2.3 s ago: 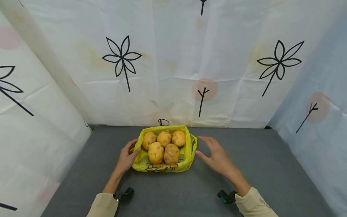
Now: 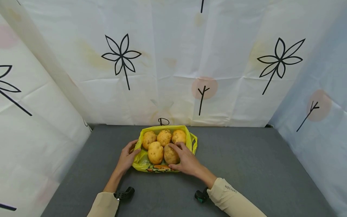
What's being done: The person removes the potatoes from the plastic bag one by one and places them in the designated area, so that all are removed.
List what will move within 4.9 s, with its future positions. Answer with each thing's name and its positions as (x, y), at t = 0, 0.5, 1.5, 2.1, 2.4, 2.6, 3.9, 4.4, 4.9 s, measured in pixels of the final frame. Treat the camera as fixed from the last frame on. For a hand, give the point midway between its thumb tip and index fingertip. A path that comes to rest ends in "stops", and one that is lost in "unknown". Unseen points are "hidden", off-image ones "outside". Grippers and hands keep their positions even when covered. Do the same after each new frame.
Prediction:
brownish potato: (171, 154) (173, 151) (196, 141) (211, 141) (212, 141) (211, 140) (208, 139) stops
right hand: (167, 156) (169, 152) (193, 141) (208, 141) (209, 140) (208, 139) (205, 138) (205, 137) (198, 136)

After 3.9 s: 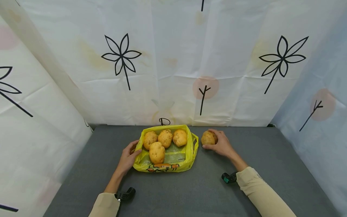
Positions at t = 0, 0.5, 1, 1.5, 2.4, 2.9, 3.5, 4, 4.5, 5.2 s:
yellow potato: (157, 153) (157, 153) (157, 153) (157, 153) (157, 153) (157, 153) (157, 153) (157, 154) (157, 152) (167, 145)
right hand: (206, 138) (206, 137) (199, 137) (189, 138) (171, 146) (159, 150) (153, 154) (152, 155) (153, 153) (163, 146)

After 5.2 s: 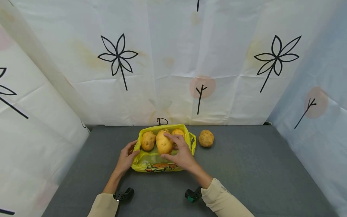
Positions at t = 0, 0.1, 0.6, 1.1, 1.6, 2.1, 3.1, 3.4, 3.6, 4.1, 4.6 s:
yellow potato: (164, 144) (167, 143) (177, 139) (190, 138) (204, 137) (218, 134) (222, 137) stops
right hand: (161, 146) (164, 144) (176, 140) (189, 139) (203, 137) (217, 133) (220, 136) (219, 136) (219, 136) (220, 134) (221, 131)

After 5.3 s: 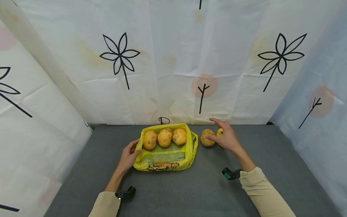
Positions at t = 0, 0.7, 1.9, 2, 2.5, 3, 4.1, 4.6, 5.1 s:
yellow potato: (179, 137) (179, 137) (180, 137) (180, 137) (180, 138) (180, 137) (185, 135) (194, 132) (208, 132)
right hand: (208, 128) (186, 130) (177, 135) (177, 135) (176, 137) (176, 137) (181, 135) (192, 133) (206, 132)

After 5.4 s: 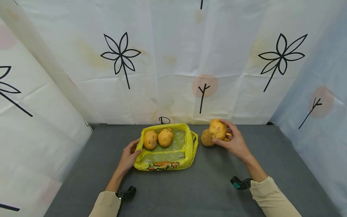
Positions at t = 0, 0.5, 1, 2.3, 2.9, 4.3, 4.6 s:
yellow potato: (217, 130) (235, 129) (242, 135) (240, 139) stops
right hand: (216, 130) (234, 128) (241, 133) (239, 137) (239, 136) (241, 134) (242, 131)

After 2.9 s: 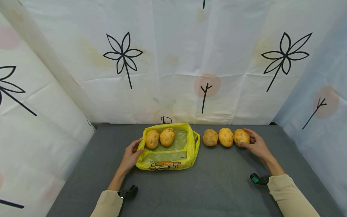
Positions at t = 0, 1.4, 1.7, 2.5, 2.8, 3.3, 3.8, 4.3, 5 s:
right hand: (242, 136) (244, 134) (244, 131) (232, 128) (224, 130) (208, 131) (190, 132) (177, 133) (166, 134)

